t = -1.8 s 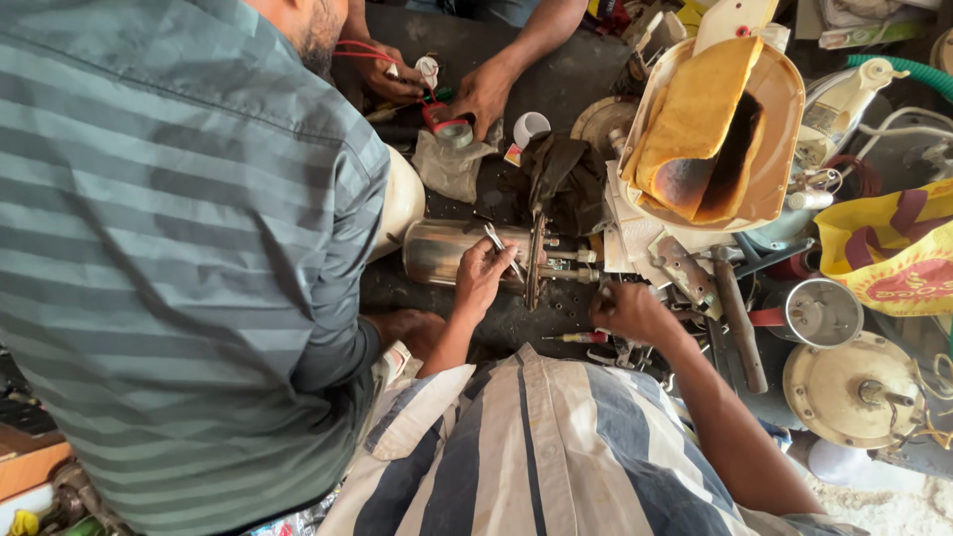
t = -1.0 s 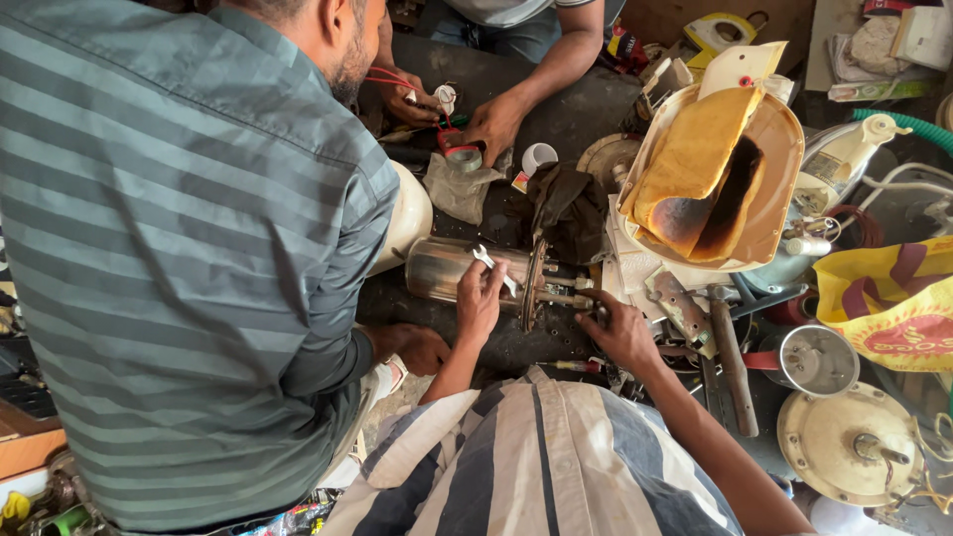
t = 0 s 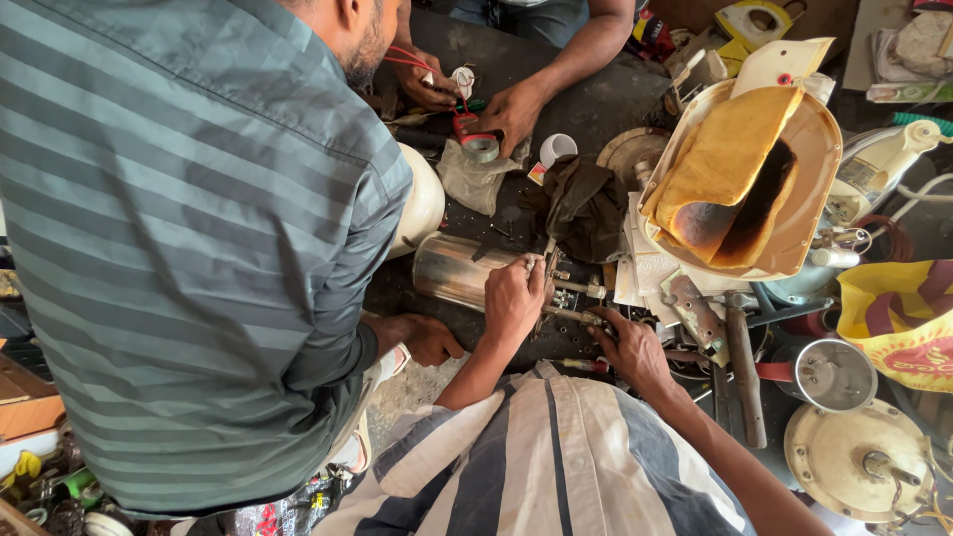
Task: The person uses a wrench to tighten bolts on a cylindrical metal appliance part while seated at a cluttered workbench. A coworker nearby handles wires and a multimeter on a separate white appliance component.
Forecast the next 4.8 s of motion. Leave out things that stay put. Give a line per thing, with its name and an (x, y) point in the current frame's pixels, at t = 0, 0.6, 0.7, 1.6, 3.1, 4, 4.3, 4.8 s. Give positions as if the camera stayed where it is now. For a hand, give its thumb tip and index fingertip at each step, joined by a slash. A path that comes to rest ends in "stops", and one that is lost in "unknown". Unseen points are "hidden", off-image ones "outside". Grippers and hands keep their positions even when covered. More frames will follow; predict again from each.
dark metal pliers: (608, 326) (606, 308) (605, 309) (576, 269) (580, 224) hidden hidden hidden
left hand: (540, 260)/(538, 268) (544, 271)/(537, 266) (547, 269)/(539, 263) (546, 254)/(549, 257) (560, 224)/(574, 241) (572, 241)/(589, 212) (576, 227)/(590, 237) (580, 241)/(600, 238)
right hand: (589, 327)/(593, 308) (612, 316)/(607, 314) (615, 315)/(607, 311) (583, 271)/(575, 266) (580, 211)/(593, 204) (581, 229)/(596, 223) (589, 220)/(610, 220) (588, 226)/(602, 240)

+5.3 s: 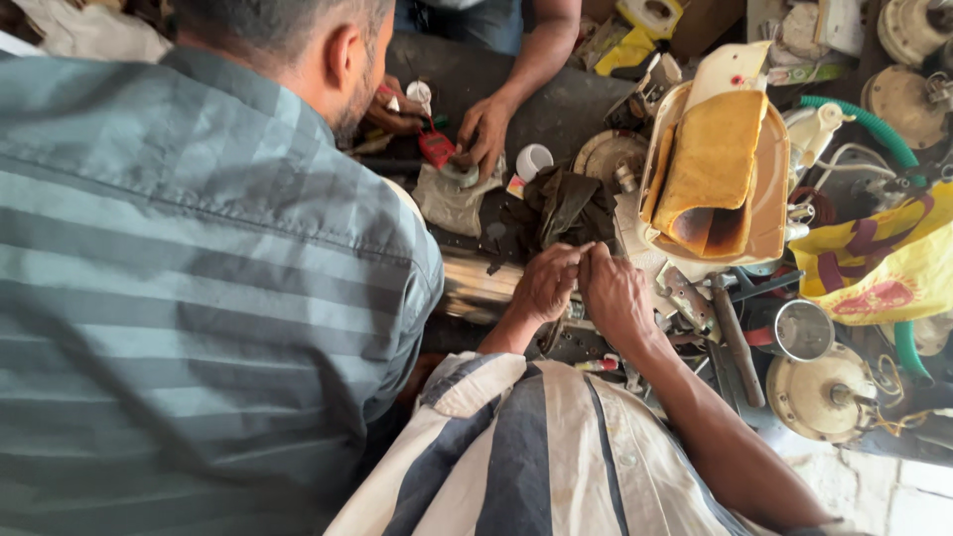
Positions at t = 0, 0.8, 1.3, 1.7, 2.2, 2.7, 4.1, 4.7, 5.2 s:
steel cylindrical tank with flange and pipes: (491, 289) (485, 288) (484, 292) (483, 290) (485, 289) (483, 291) (481, 294) (471, 301) (469, 318)
dark metal pliers: hidden (603, 276) (597, 293) (595, 289) (592, 293) (591, 308) (574, 298) (549, 340) (537, 403)
left hand: (578, 268)/(591, 242) (563, 281)/(581, 241) (559, 294)/(572, 246) (563, 291)/(574, 242) (560, 293)/(571, 248) (559, 291)/(569, 246) (565, 296)/(573, 250) (562, 369)/(581, 295) (534, 423)/(584, 360)
right hand: (583, 255)/(597, 260) (615, 278)/(618, 265) (589, 304)/(584, 289) (590, 298)/(586, 284) (585, 303)/(581, 287) (599, 320)/(584, 311) (569, 304)/(573, 317) (557, 361)/(545, 333) (544, 403)/(544, 383)

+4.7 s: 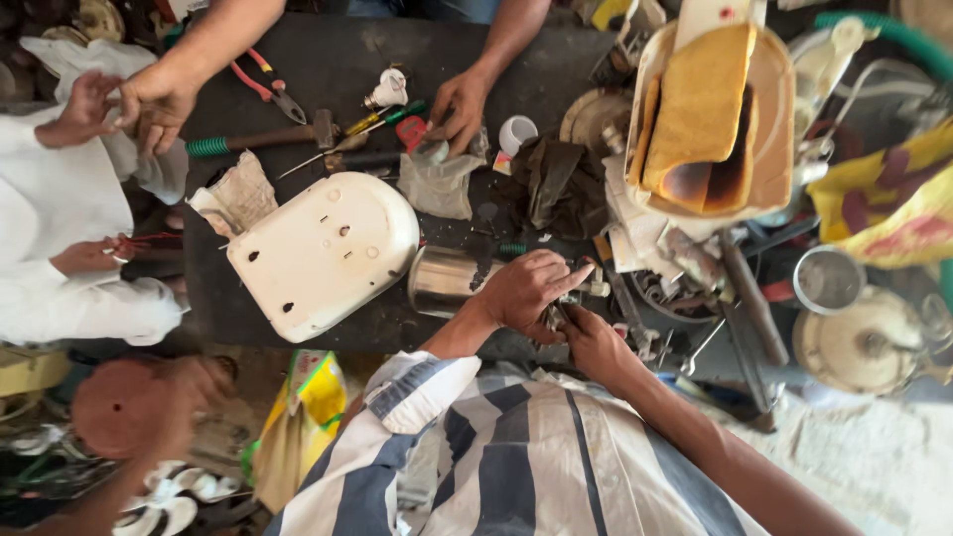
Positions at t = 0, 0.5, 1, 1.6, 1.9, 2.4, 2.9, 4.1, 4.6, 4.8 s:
steel cylindrical tank with flange and pipes: (471, 286) (472, 302) (468, 305) (472, 292) (472, 290) (480, 290) (474, 285) stops
small silver wrench: hidden hidden hidden hidden hidden (511, 267) (517, 280) (512, 307) (532, 311) (534, 309)
dark metal pliers: (560, 316) (551, 380) (553, 382) (572, 344) (571, 317) (578, 292) (576, 283) (570, 295) (566, 281) (564, 280)
left hand: (568, 345)/(584, 267) (545, 401)/(591, 333) (555, 358)/(598, 353) (570, 323)/(602, 283) (570, 296)/(591, 258) (517, 262)/(522, 257) (525, 282)/(539, 269) (525, 308)/(537, 273) (537, 318)/(540, 263) (541, 317)/(543, 255)
right hand: (570, 336)/(556, 309) (557, 379)/(558, 359) (547, 384)/(553, 367) (563, 347)/(575, 318) (574, 326)/(573, 295) (591, 315)/(585, 279) (591, 294)/(583, 268) (581, 303)/(578, 281) (580, 286)/(577, 270) (581, 285)/(578, 268)

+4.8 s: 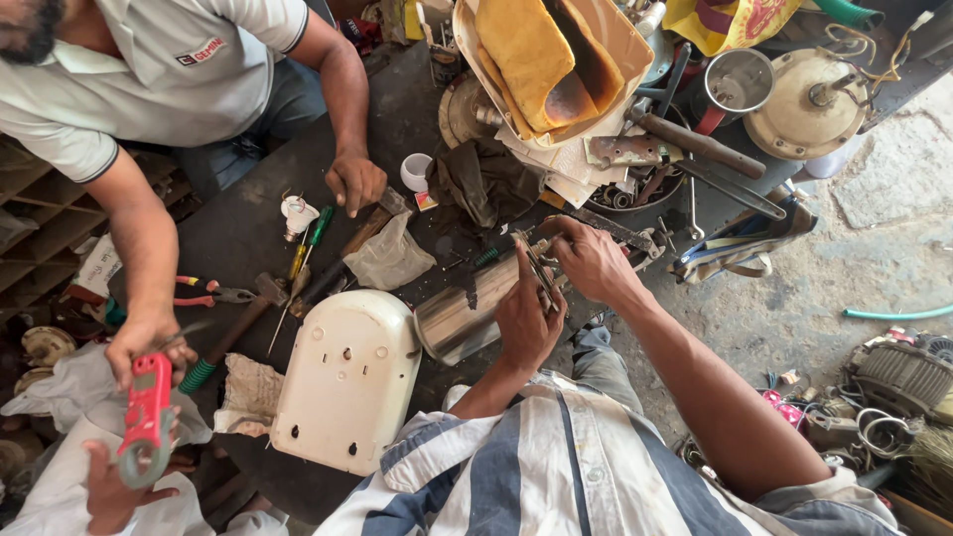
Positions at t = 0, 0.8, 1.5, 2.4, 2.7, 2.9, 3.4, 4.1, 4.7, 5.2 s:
steel cylindrical tank with flange and pipes: (476, 310) (480, 328) (481, 328) (469, 257) (469, 257) (469, 257) (469, 257) (469, 257) (455, 274) (455, 283)
dark metal pliers: (545, 247) (576, 330) (577, 331) (591, 316) (683, 325) (663, 286) (562, 333) hidden hidden hidden
left hand: (553, 289)/(513, 242) (589, 331)/(583, 265) (588, 333)/(586, 270) (384, 260)/(454, 225) (158, 420)/(163, 454) (275, 454)/(257, 479) (454, 417)/(424, 390) (465, 366)/(443, 342) (551, 283)/(504, 222) (563, 292)/(512, 228)
right hand: (560, 239)/(548, 228) (588, 329)/(577, 311) (589, 333)/(583, 324) (600, 325)/(597, 298) (684, 330)/(682, 311) (666, 299)/(664, 278) (557, 344)/(558, 326) (580, 322)/(578, 315) (591, 228)/(592, 221) (541, 223)/(543, 213)

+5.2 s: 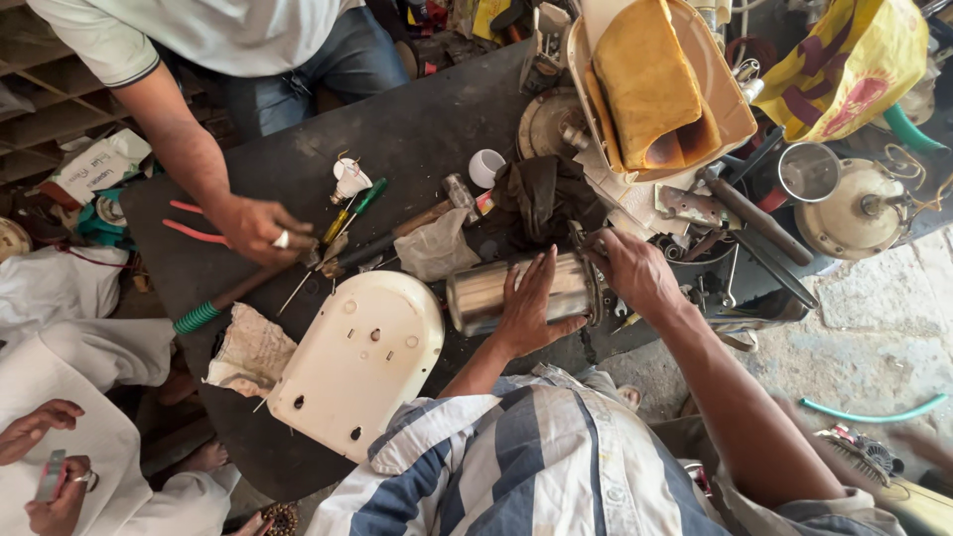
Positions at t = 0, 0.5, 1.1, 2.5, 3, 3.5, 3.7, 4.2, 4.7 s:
steel cylindrical tank with flange and pipes: (517, 293) (517, 297) (521, 293) (543, 288) (532, 289) (534, 286) (533, 285) (537, 283) (545, 277)
small silver wrench: hidden hidden (583, 214) (651, 221) (619, 212) (612, 206) (609, 204) (603, 199) (623, 195)
left hand: (585, 324)/(550, 249) (588, 329)/(553, 252) (586, 285)/(545, 229) (570, 291)/(533, 233) (573, 290)/(533, 233) (573, 298)/(537, 237) (575, 299)/(536, 238) (575, 300)/(533, 242) (566, 244)/(519, 209)
right hand: (588, 254)/(592, 244) (572, 235)/(593, 235) (557, 213)/(576, 198) (598, 230)/(588, 215) (553, 232)/(564, 220) (530, 209)/(545, 211) (527, 209)/(553, 219) (548, 238)/(570, 224) (585, 241)/(583, 222)

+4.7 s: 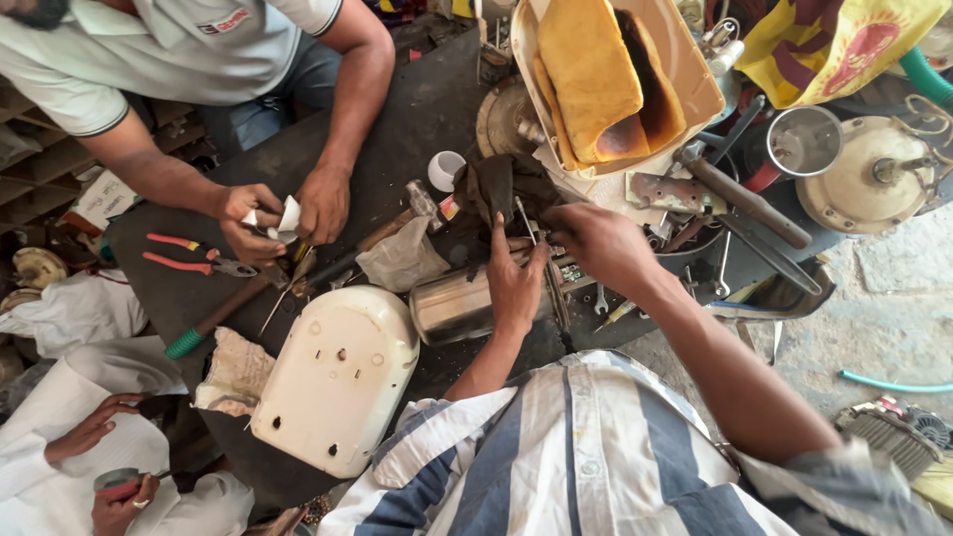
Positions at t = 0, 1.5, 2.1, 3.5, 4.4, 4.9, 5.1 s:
dark metal pliers: hidden (601, 205) (568, 190) (586, 240) (629, 212) (576, 182) (566, 181)
left hand: (544, 241)/(492, 207) (540, 209)/(528, 205) (530, 200)/(541, 227) (543, 184)/(567, 182) (536, 188)/(566, 190) (539, 189)/(569, 189) (540, 187)/(567, 204)
right hand: (559, 237)/(556, 217) (594, 201)/(601, 204) (561, 189)/(576, 195) (582, 239)/(589, 214) (624, 214)/(628, 199) (574, 183)/(571, 168) (565, 187)/(565, 174)

